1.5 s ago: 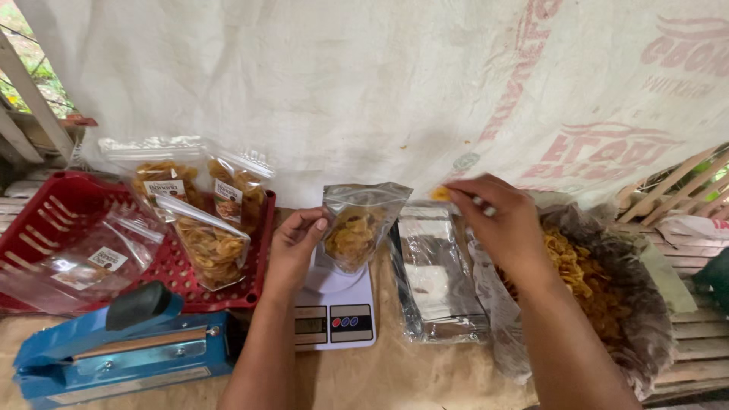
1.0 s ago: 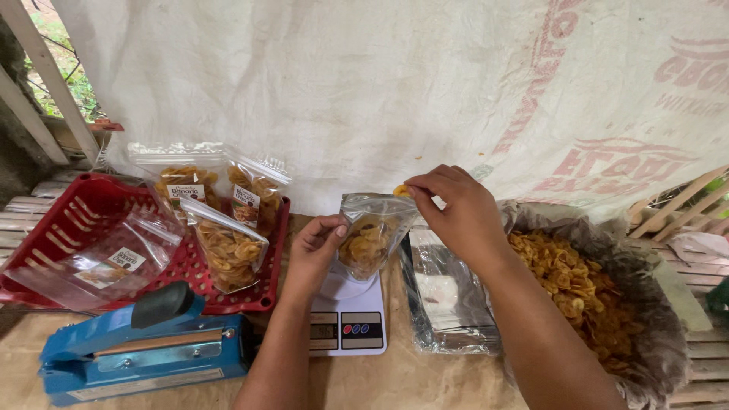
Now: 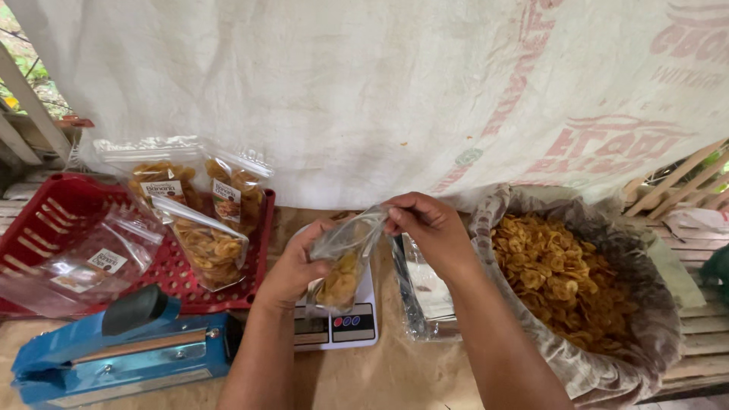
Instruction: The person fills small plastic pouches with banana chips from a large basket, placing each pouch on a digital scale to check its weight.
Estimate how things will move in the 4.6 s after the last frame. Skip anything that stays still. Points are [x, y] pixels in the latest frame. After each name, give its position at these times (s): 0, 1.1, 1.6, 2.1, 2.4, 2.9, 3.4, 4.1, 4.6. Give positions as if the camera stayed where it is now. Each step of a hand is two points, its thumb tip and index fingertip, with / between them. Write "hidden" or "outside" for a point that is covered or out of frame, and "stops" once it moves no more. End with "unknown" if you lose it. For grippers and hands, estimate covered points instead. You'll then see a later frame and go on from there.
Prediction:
clear foil-backed pouch of banana chips: [343, 261] [344, 238] [390, 281] [373, 278] [388, 246] [429, 184] [433, 188] [431, 189] [407, 202]
left hand: [337, 267]/[342, 236] [306, 206]/[359, 192] [372, 245]/[428, 245] [356, 225]/[405, 232] [364, 223]/[393, 213] [365, 202]/[380, 211] [374, 209]/[381, 208] [392, 213]/[360, 194] [410, 239]/[378, 184]
right hand: [394, 212]/[388, 209] [515, 258]/[518, 240] [499, 217]/[493, 206] [391, 254]/[394, 240] [411, 229]/[412, 220] [462, 179]/[467, 178] [469, 183]/[473, 180] [455, 184]/[459, 180] [416, 212]/[415, 203]

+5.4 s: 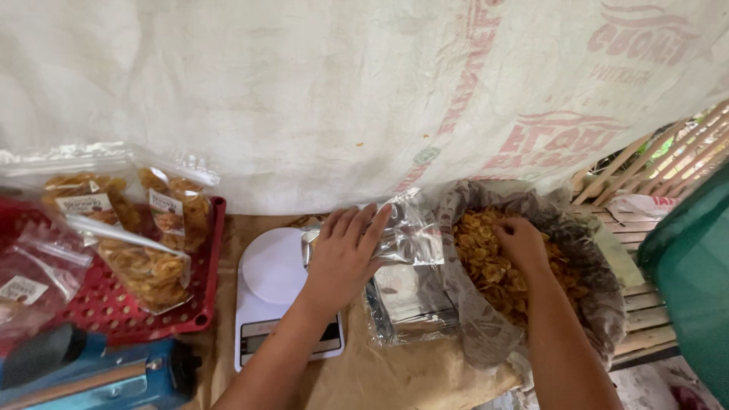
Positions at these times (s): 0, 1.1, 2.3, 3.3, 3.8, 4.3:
clear foil-backed pouch of banana chips: [385, 236] [397, 240] [391, 236] [395, 231] [399, 233] [403, 237]
left hand: [379, 259]/[384, 203] [387, 268]/[397, 213] [394, 269]/[384, 209] [395, 265]/[381, 207] [395, 266]/[385, 207] [398, 269]/[393, 211]
right hand: [495, 228]/[497, 228] [496, 231]/[489, 218] [439, 224]/[438, 211] [489, 253]/[496, 228] [514, 242]/[511, 234] [501, 243]/[503, 240]

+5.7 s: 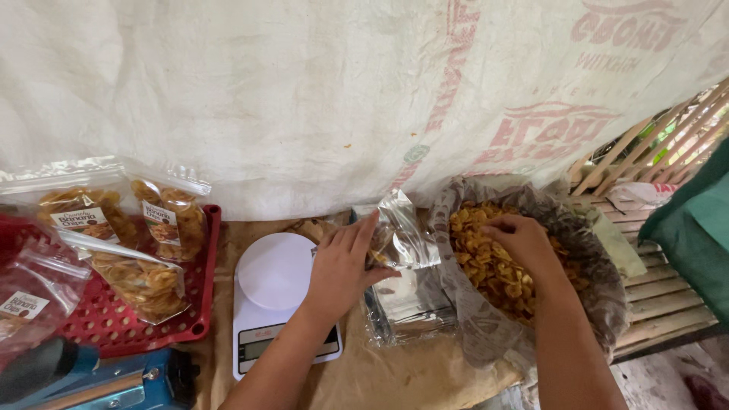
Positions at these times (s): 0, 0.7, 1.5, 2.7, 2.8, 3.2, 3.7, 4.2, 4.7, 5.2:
left hand: [397, 277]/[373, 211] [396, 269]/[374, 209] [390, 262]/[364, 204] [396, 271]/[377, 213] [396, 270]/[376, 212] [394, 269]/[375, 210] [394, 268]/[375, 209] stops
right hand: [485, 231]/[488, 228] [435, 218]/[441, 209] [497, 235]/[508, 228] [508, 224]/[497, 219] [508, 226]/[495, 221] [507, 236]/[495, 229] [505, 226]/[499, 221] [516, 222]/[509, 219] [518, 230]/[509, 223] [519, 231]/[511, 214]

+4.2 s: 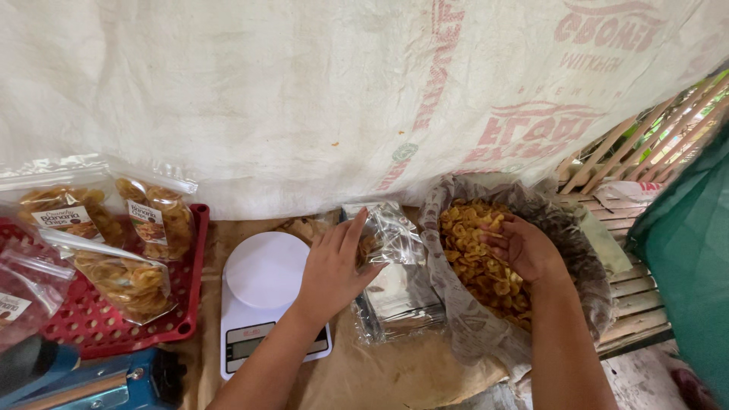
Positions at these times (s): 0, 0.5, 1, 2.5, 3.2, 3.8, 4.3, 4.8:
right hand: [507, 222]/[499, 219] [509, 230]/[499, 223] [510, 231]/[501, 214] [478, 208]/[481, 204] [502, 225]/[491, 216] [473, 252]/[469, 243] [483, 251]/[485, 248] [490, 234]/[488, 234]

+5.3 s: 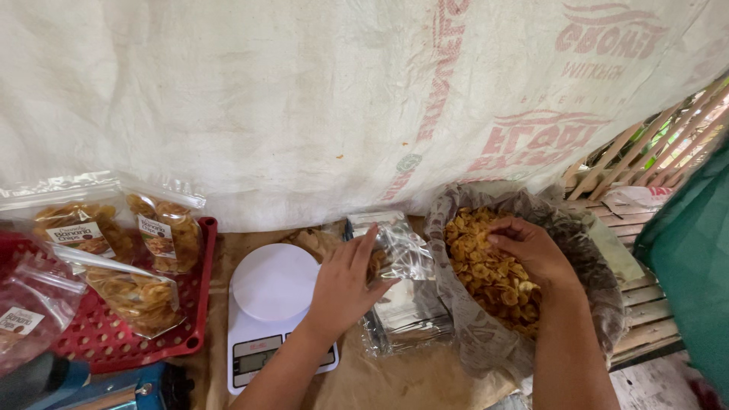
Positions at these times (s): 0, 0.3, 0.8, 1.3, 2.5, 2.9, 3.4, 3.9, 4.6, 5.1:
yellow banana chip: [493, 238] [428, 243] hidden hidden hidden hidden hidden hidden hidden hidden
right hand: [491, 238]/[487, 229] [437, 245]/[434, 234] [479, 270]/[485, 263] [467, 244]/[464, 234] [433, 237]/[431, 219] [467, 228]/[470, 214] [490, 250]/[490, 250] [482, 249]/[480, 237] [447, 232]/[442, 223] [509, 212]/[520, 208]

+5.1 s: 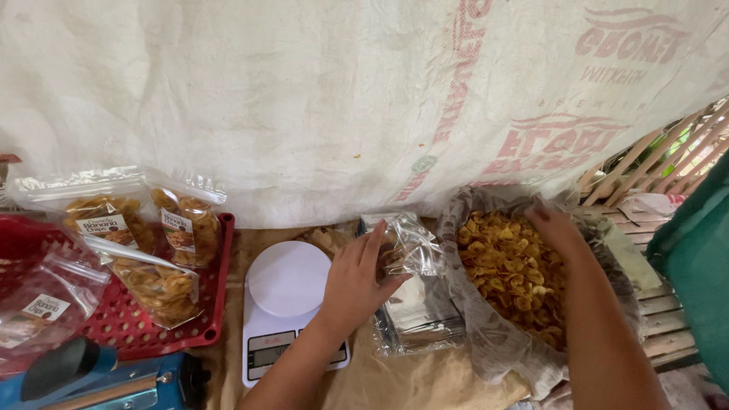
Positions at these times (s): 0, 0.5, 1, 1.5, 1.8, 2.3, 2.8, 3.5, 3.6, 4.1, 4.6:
yellow banana chip: hidden hidden hidden hidden hidden hidden [496, 226] [400, 251] [401, 251] [403, 253] hidden
right hand: [520, 212]/[531, 208] [502, 255]/[503, 237] [508, 246]/[508, 239] [509, 234]/[509, 233] [462, 227]/[458, 217] [481, 233]/[485, 227] [497, 225]/[503, 223] [483, 245]/[476, 238] [487, 252]/[476, 244] [473, 231]/[468, 222] [490, 221]/[491, 216]

